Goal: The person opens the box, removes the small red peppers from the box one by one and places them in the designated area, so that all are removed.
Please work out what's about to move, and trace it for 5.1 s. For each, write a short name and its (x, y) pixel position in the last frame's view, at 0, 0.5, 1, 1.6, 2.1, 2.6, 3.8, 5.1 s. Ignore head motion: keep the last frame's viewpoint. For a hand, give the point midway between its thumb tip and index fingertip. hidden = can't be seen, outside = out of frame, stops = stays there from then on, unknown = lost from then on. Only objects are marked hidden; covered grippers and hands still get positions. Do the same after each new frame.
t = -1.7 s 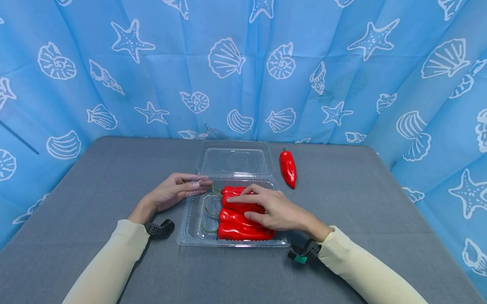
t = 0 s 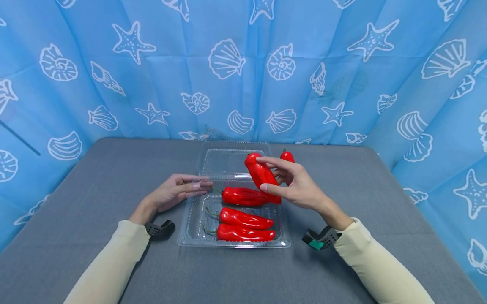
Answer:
red pepper: (263, 177) (273, 170) (286, 162) (299, 158) (306, 159) (305, 167) (303, 169) (301, 167)
right hand: (265, 175) (275, 165) (287, 154) (301, 150) (309, 151) (308, 159) (306, 161) (308, 156)

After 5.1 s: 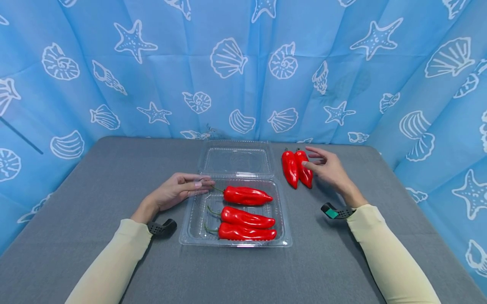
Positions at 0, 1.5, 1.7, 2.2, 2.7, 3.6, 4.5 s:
right hand: (310, 155) (276, 170) (269, 177) (253, 197) (245, 211) (241, 222) (245, 223)

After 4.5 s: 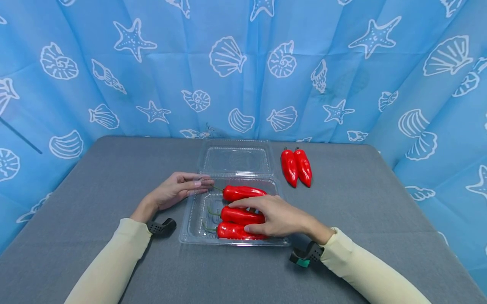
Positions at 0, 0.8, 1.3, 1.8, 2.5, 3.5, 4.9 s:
red pepper: (245, 217) (245, 207) (246, 197) (253, 187) (272, 171) (292, 161) (320, 160)
right hand: (243, 220) (244, 208) (246, 197) (254, 187) (273, 167) (291, 153) (323, 152)

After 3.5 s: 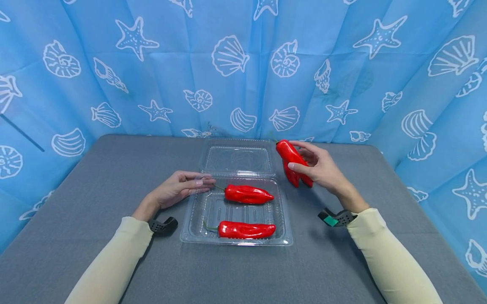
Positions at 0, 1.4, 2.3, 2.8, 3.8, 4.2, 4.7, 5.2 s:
red pepper: (294, 161) (323, 161) (320, 169) stops
right hand: (294, 154) (325, 153) (323, 161) (323, 162) (323, 160) (325, 158) (327, 154) (322, 150)

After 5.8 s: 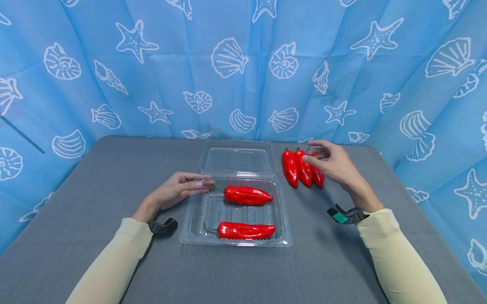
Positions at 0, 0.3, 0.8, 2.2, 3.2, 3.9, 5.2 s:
right hand: (311, 152) (304, 155) (294, 160) (264, 189) (246, 214) (240, 227) (243, 229)

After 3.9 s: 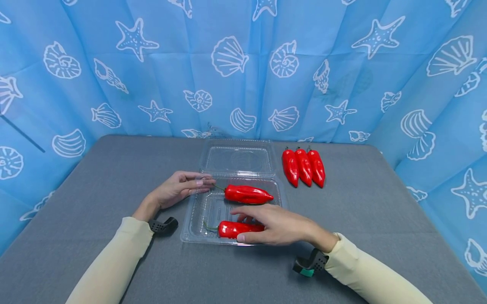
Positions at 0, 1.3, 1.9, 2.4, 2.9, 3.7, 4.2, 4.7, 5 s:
red pepper: (244, 230) (247, 229) (249, 217) (263, 194) (281, 177) (289, 169) (293, 164) (296, 161) (300, 158)
right hand: (241, 226) (243, 229) (247, 215) (262, 191) (280, 172) (289, 159) (292, 155) (295, 155) (299, 154)

